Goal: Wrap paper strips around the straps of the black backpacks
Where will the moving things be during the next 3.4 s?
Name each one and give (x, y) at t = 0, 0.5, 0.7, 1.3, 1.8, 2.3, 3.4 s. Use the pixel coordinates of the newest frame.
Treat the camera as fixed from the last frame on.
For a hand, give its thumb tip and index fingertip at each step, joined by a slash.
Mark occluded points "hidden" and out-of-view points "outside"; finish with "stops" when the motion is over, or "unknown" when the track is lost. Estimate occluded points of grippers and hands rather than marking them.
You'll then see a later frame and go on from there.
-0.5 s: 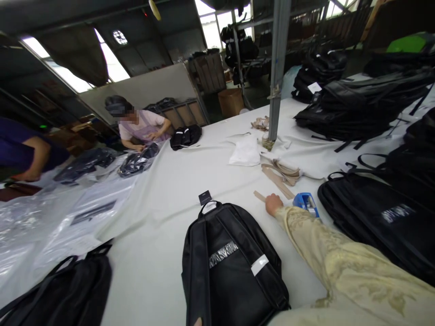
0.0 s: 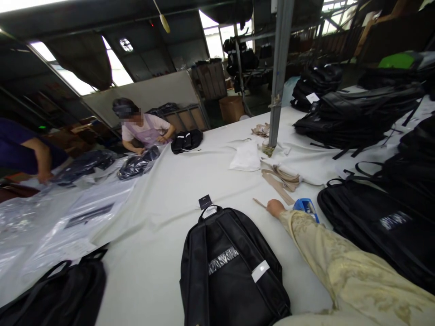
black backpack: hidden (227, 284) (224, 285) (226, 282) (227, 280) (226, 281) (218, 288)
paper strip: (261, 204) (255, 211) (213, 311) (217, 312) outside outside outside
right hand: (269, 207)/(269, 209) (251, 223)/(252, 223) (231, 293)/(234, 288) (235, 321)/(240, 304) outside outside (174, 320)/(178, 323)

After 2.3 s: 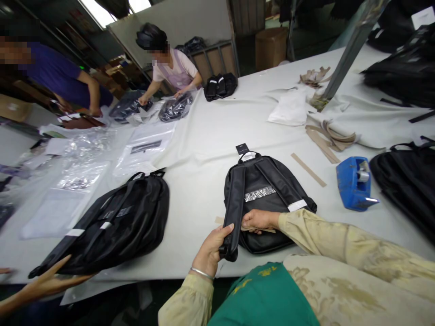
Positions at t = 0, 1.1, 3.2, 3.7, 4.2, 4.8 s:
paper strip: (243, 226) (226, 222) hidden hidden hidden (240, 221)
right hand: (241, 228)/(245, 229) (226, 215)/(228, 218) (373, 185)/(368, 186) (369, 202)/(365, 203) (361, 214)/(363, 218) (246, 222)/(250, 224)

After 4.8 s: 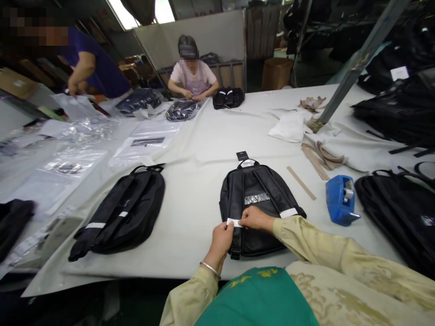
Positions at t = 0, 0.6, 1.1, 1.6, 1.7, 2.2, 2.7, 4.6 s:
paper strip: (235, 222) (232, 217) (233, 219) (234, 217) (233, 217) (230, 212) hidden (245, 214)
left hand: (233, 222)/(235, 228) (230, 217)/(232, 224) (235, 218)/(234, 223) (232, 233)/(241, 240) (232, 236)/(237, 240) (241, 241)/(237, 241) (227, 219)/(231, 224) unknown
right hand: (240, 223)/(244, 226) (247, 229)/(246, 227) (236, 216)/(244, 224) (236, 216)/(244, 219) (236, 215)/(243, 218) (232, 211)/(236, 215) unknown

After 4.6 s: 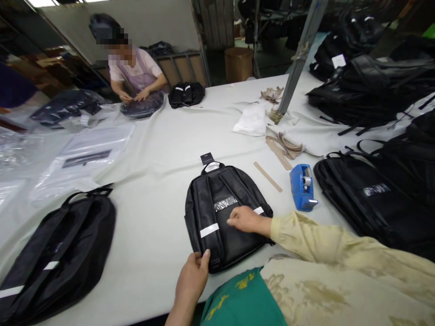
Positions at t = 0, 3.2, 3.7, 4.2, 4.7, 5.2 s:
black backpack: (367, 197) (367, 197) (409, 212) outside outside (262, 193)
right hand: (229, 223)/(233, 223) (144, 248)/(143, 246) (337, 201)/(337, 199) unknown

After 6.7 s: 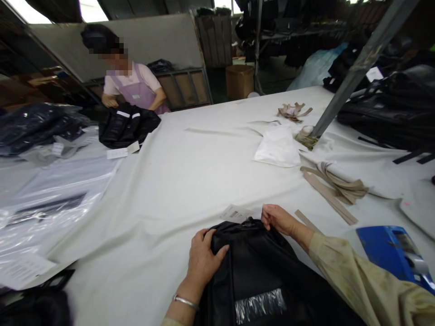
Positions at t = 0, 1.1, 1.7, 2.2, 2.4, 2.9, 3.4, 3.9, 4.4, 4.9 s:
black backpack: (258, 285) (247, 271) (244, 264) outside outside outside outside outside outside outside
left hand: (224, 245)/(215, 230) (218, 241)/(212, 246) (224, 249)/(234, 232) outside outside outside outside outside outside outside
right hand: (260, 211)/(264, 220) (259, 228)/(262, 231) (240, 251)/(231, 228) (237, 250)/(232, 228) (256, 317)/(240, 283) outside outside outside outside outside

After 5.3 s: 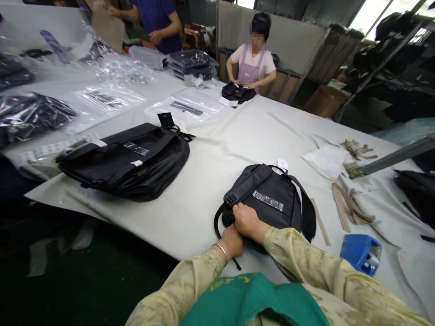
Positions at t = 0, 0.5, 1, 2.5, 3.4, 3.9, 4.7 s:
left hand: (243, 247)/(247, 238) (234, 223)/(235, 225) (223, 220)/(225, 220) (229, 207)/(228, 205) (239, 210)/(235, 204) (231, 205)/(231, 201) (225, 204)/(224, 195)
right hand: (238, 219)/(235, 214) (239, 223)/(240, 219) (229, 224)/(233, 213) (252, 227)/(245, 212) (249, 229)/(240, 215) (248, 245)/(240, 221) (257, 248)/(246, 230)

